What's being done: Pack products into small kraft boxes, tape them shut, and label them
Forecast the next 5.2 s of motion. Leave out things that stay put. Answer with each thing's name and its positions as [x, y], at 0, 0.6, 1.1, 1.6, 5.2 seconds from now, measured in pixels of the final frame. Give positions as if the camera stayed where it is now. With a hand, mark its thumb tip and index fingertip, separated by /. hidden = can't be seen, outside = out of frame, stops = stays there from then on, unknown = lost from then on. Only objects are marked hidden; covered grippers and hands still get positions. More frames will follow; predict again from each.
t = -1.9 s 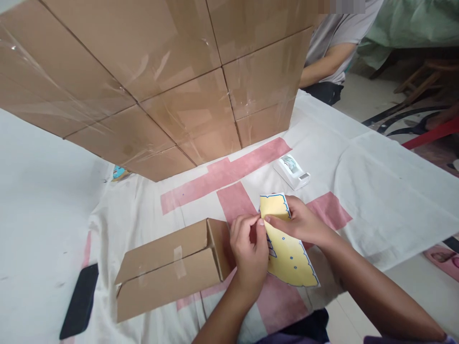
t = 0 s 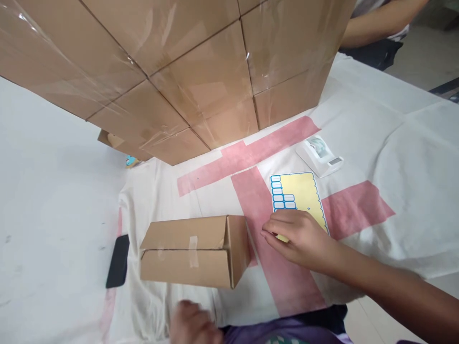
small kraft box: [195, 250] [200, 243] [203, 240] [201, 239] hidden
blue snack bag: [132, 161] [132, 161] [132, 161] [132, 161] [133, 181]
small blue-edged label: [263, 232] [250, 225] [250, 226] [249, 224] hidden
left hand: [222, 316]/[215, 330] [189, 267]/[145, 255] [189, 266]/[145, 255] [188, 264]/[144, 255] [114, 222]/[118, 221]
right hand: [265, 228]/[271, 240] [261, 231]/[256, 236] [272, 252]/[247, 225] [265, 261]/[249, 221] [127, 282]/[114, 282]

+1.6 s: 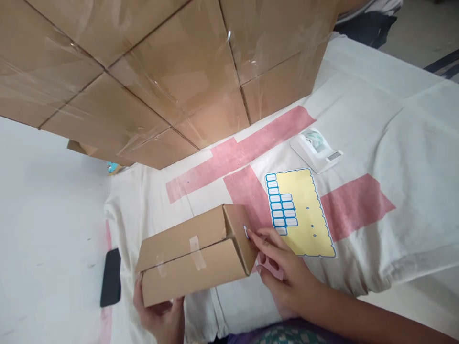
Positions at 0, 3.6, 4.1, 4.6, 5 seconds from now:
small kraft box: hidden [41, 272] hidden hidden outside
blue snack bag: [113, 167] [113, 195] [88, 231] outside [129, 262]
left hand: [184, 280]/[134, 275] [96, 242]/[102, 239] [55, 256]/[50, 252] outside/[55, 326] outside/[111, 319]
right hand: [266, 270]/[246, 230] [113, 314]/[98, 315] unknown

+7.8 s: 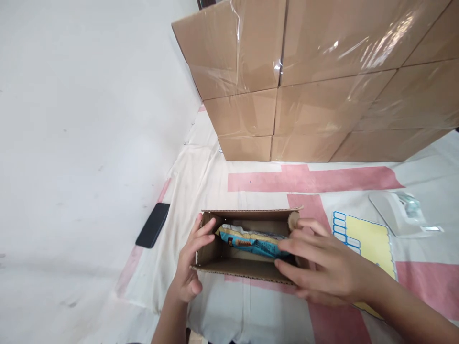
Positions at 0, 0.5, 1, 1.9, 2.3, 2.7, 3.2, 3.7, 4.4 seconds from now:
small kraft box: [248, 246] [254, 240] [253, 240] [258, 238] [259, 237] [263, 223] [260, 217] stops
left hand: [197, 296]/[212, 238] [206, 304]/[216, 249] [219, 274]/[223, 222] [216, 241]/[220, 226] [269, 265]/[271, 231] [266, 242]/[279, 223] [398, 282]/[450, 285] [429, 239]/[419, 195] [424, 236]/[422, 196]
right hand: [293, 285]/[279, 269] [284, 287]/[293, 254] [281, 260]/[274, 241] [300, 242]/[289, 227] [309, 253]/[299, 237] [456, 222]/[440, 222] [408, 221]/[425, 227] [440, 226]/[452, 238] [434, 229]/[431, 250]

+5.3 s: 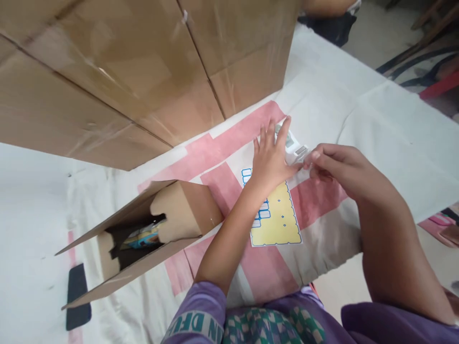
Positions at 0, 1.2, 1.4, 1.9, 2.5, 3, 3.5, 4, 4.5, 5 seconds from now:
small kraft box: [143, 239] [143, 239] [141, 234] [161, 223] [164, 221] [165, 220] [166, 220] [162, 223] [156, 224] [154, 235]
strip of clear tape: [307, 161] outside outside [81, 272] [121, 249] [134, 241] [132, 235] [141, 227] [137, 243] [137, 243]
left hand: [307, 158]/[294, 119] outside [60, 335]/[58, 334] [96, 252]/[111, 256] [130, 232]/[140, 236] [140, 229]/[143, 230] [137, 222]/[134, 222] [142, 232]/[145, 219] [157, 254]/[152, 231] [146, 260]/[144, 257]
right hand: [307, 155]/[313, 170] [141, 280]/[63, 272] [142, 235]/[100, 205] [158, 223]/[148, 208] [159, 223]/[149, 207] [159, 223]/[150, 208] [160, 224]/[150, 210] [157, 225]/[148, 212] [158, 223]/[148, 212] [171, 253]/[152, 202]

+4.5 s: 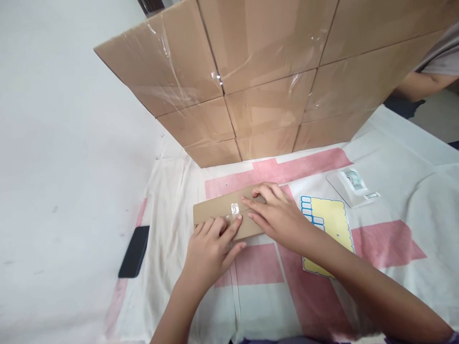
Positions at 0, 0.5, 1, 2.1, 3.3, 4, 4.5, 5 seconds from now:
yellow label sheet: [326, 234] [326, 234] [327, 240] [335, 257] [323, 231] stops
small blue-edged label: hidden hidden hidden [325, 213] [295, 217] [274, 221] stops
left hand: [240, 236]/[241, 217] [229, 238]/[237, 233] [342, 270]/[352, 271] [325, 222]/[325, 221] unknown
right hand: [251, 211]/[241, 201] [269, 236]/[256, 195] [318, 209]/[314, 196] [336, 220]/[336, 231] [301, 220]/[295, 226] [280, 225]/[275, 224] [284, 246]/[272, 227] [285, 252]/[272, 226]

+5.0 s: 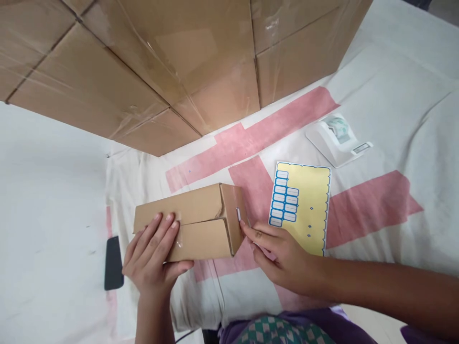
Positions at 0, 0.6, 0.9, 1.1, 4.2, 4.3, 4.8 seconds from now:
small kraft box with purple packet: hidden hidden hidden hidden [65, 119] [47, 137] [72, 228]
small green patterned pack: hidden hidden hidden hidden [100, 141] [84, 158] [102, 244]
right hand: [254, 244]/[235, 218] [254, 241]/[234, 213] [254, 237]/[235, 213] [255, 234]/[236, 211] [77, 141]/[54, 125] [60, 161]/[36, 146] [108, 267]/[69, 285]

